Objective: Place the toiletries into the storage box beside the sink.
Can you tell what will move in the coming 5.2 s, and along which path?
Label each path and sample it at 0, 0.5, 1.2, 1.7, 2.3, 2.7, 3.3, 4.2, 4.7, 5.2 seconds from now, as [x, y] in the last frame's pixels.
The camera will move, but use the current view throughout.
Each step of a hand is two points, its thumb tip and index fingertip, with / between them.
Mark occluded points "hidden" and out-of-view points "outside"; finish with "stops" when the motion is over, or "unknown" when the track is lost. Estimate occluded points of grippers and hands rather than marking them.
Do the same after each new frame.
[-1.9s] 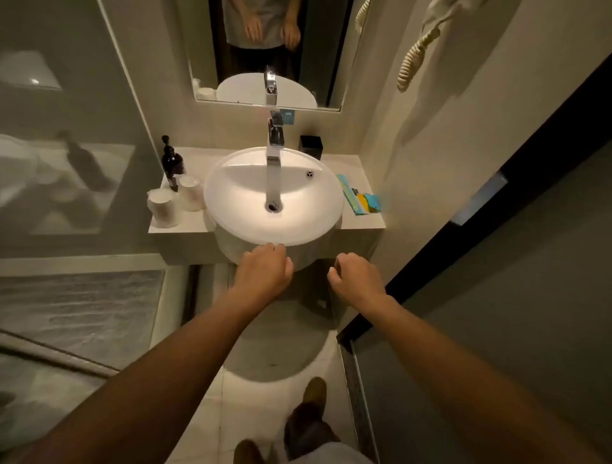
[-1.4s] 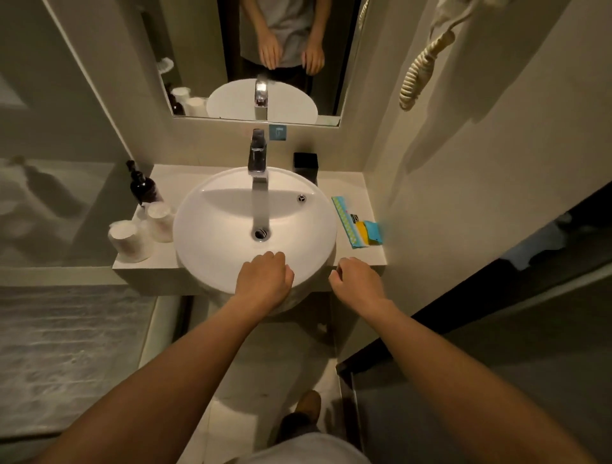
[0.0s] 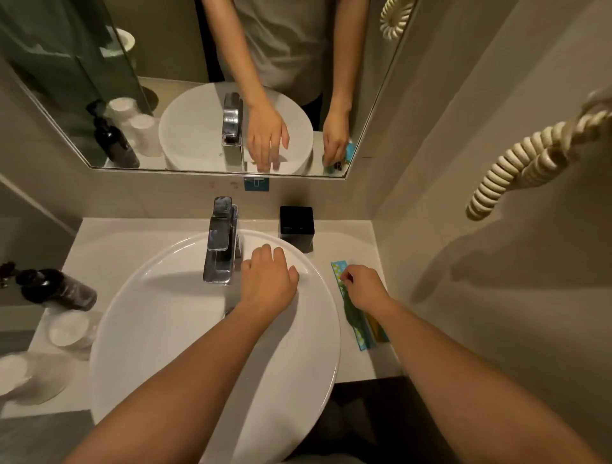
long blue packet with yellow dots: [351, 306] [351, 306] [336, 220] [295, 191] [290, 198] stops
translucent white packet with black label: [362, 297] [362, 297] [362, 297] [362, 297] [362, 297] [362, 297] [360, 297] [338, 204] [304, 199] [304, 207]
left hand: [289, 265]/[277, 261] [294, 263]/[267, 239] stops
right hand: [352, 281]/[345, 283] [346, 281]/[352, 275] [342, 203]/[344, 206] [301, 182]/[300, 182] [296, 192]/[296, 188] [334, 217]/[335, 215] [360, 287]/[368, 284] [346, 191]/[347, 196] [308, 188]/[306, 191] [308, 197]/[305, 199]

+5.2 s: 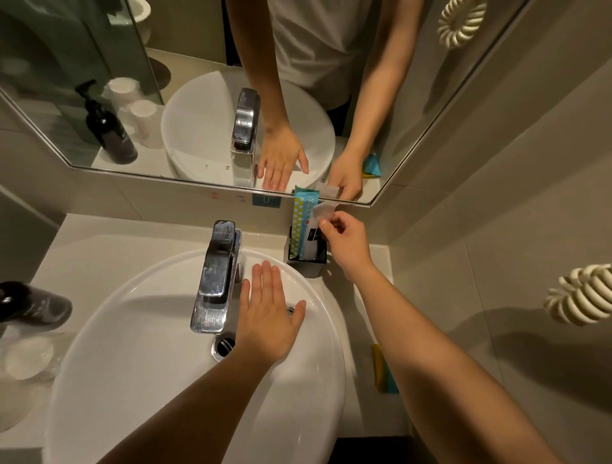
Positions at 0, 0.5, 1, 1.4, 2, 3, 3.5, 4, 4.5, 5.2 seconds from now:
small blue sachet: [390, 381] [390, 381] [392, 362] [378, 383] [370, 346] [311, 250] stops
small yellow sachet: [379, 367] [379, 367] [379, 367] [379, 367] [379, 367] [379, 367] [379, 367] [379, 367] [379, 367] [371, 353]
right hand: [323, 221]/[320, 223] [345, 241]/[348, 237] [383, 359]/[391, 354] [374, 369]/[388, 355] [384, 329]/[380, 329] [323, 239]/[319, 245] [313, 240]/[316, 238] [317, 243]/[321, 240] [348, 268]/[355, 266] [366, 348]/[390, 349]

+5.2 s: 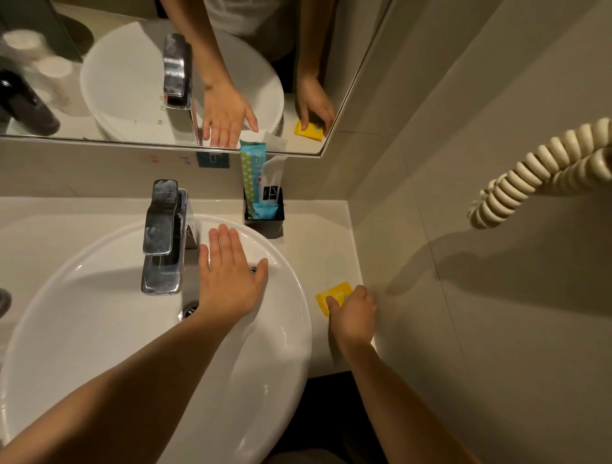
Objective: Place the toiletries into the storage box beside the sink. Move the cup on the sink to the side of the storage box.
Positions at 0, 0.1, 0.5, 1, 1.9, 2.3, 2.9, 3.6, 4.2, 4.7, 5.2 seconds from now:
small yellow sachet: [334, 297] [332, 296] [326, 278] [290, 195] [264, 213] stops
left hand: [262, 258]/[228, 229] [262, 258]/[229, 228] [263, 258]/[229, 228] [262, 257]/[229, 228] [262, 258]/[229, 230] [262, 258]/[230, 230] [262, 256]/[229, 227] [285, 278]/[267, 225] [269, 364]/[234, 297] outside/[58, 416] outside
right hand: [332, 297]/[354, 295] [333, 296]/[351, 290] [343, 276]/[341, 277] [311, 190]/[307, 194] [273, 205]/[274, 210] [272, 205]/[275, 208] [282, 206]/[283, 197] [294, 285]/[319, 222] [280, 372]/[308, 290] outside/[185, 377] outside

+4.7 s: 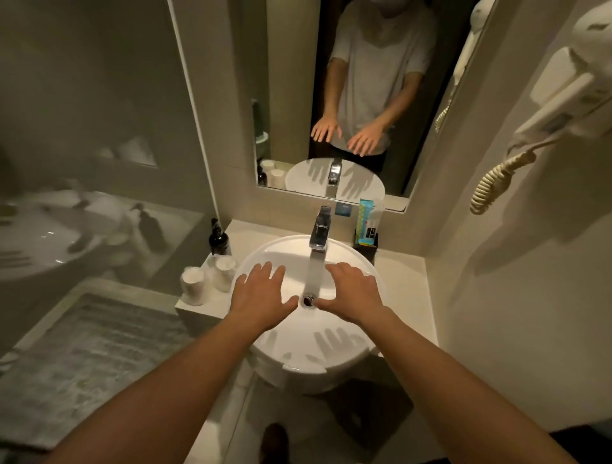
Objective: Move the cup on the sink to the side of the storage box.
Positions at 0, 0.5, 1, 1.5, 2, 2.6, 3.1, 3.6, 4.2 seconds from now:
plastic-wrapped white cup: [195, 285] [195, 285] [195, 285] [196, 280] [197, 282] [193, 283] [198, 246] [294, 230] [394, 246]
left hand: [297, 293]/[281, 261] [217, 290]/[197, 276] [188, 283]/[171, 277] [198, 284]/[183, 277] [196, 282]/[184, 278] [191, 283]/[181, 277] [192, 246]/[187, 242] [292, 226]/[290, 220] [393, 243]/[395, 233]
right hand: [310, 299]/[326, 266] [242, 289]/[252, 256] [206, 281]/[205, 257] [200, 282]/[193, 263] [200, 282]/[193, 267] [193, 282]/[191, 269] [196, 248]/[197, 232] [292, 230]/[295, 213] [396, 250]/[400, 227]

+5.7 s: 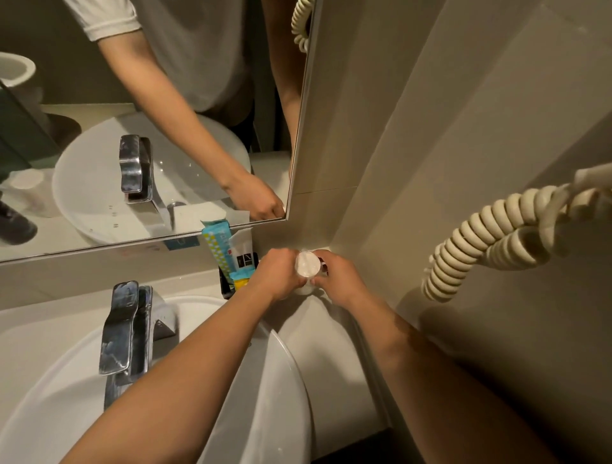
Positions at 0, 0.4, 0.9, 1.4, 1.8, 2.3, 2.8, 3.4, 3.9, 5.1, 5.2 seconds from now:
left hand: [305, 280]/[301, 263] [305, 281]/[300, 268] [305, 281]/[298, 264] [301, 280]/[287, 240] [269, 367]/[249, 314] outside/[99, 463] outside outside outside outside outside
right hand: [312, 284]/[309, 257] [313, 284]/[308, 260] [311, 283]/[312, 258] [309, 288]/[320, 252] [282, 364]/[294, 303] outside/[146, 426] outside outside outside outside outside

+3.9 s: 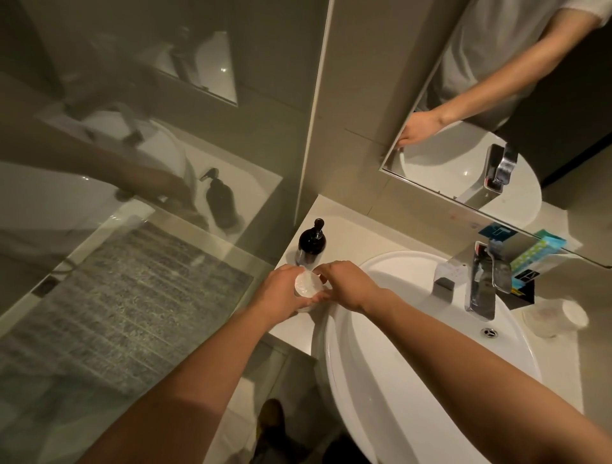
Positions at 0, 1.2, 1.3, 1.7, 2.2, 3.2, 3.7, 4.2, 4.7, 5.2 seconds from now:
plastic-wrapped white cup: [308, 287] [305, 283] [313, 278] [417, 298] outside [594, 358] [580, 352] [577, 351] [576, 351] [588, 353]
left hand: [316, 302]/[304, 270] [305, 299]/[303, 267] [314, 297]/[313, 263] [414, 317]/[421, 275] outside [603, 371]/[601, 349] [585, 364]/[580, 340] [578, 360]/[574, 335] [571, 362]/[564, 335] [568, 353]/[556, 317]
right hand: [314, 295]/[314, 276] [303, 296]/[306, 270] [315, 295]/[315, 269] [422, 319]/[424, 279] outside [597, 376]/[597, 350] [584, 364]/[580, 343] [582, 363]/[577, 342] [582, 368]/[578, 343] [591, 375]/outside

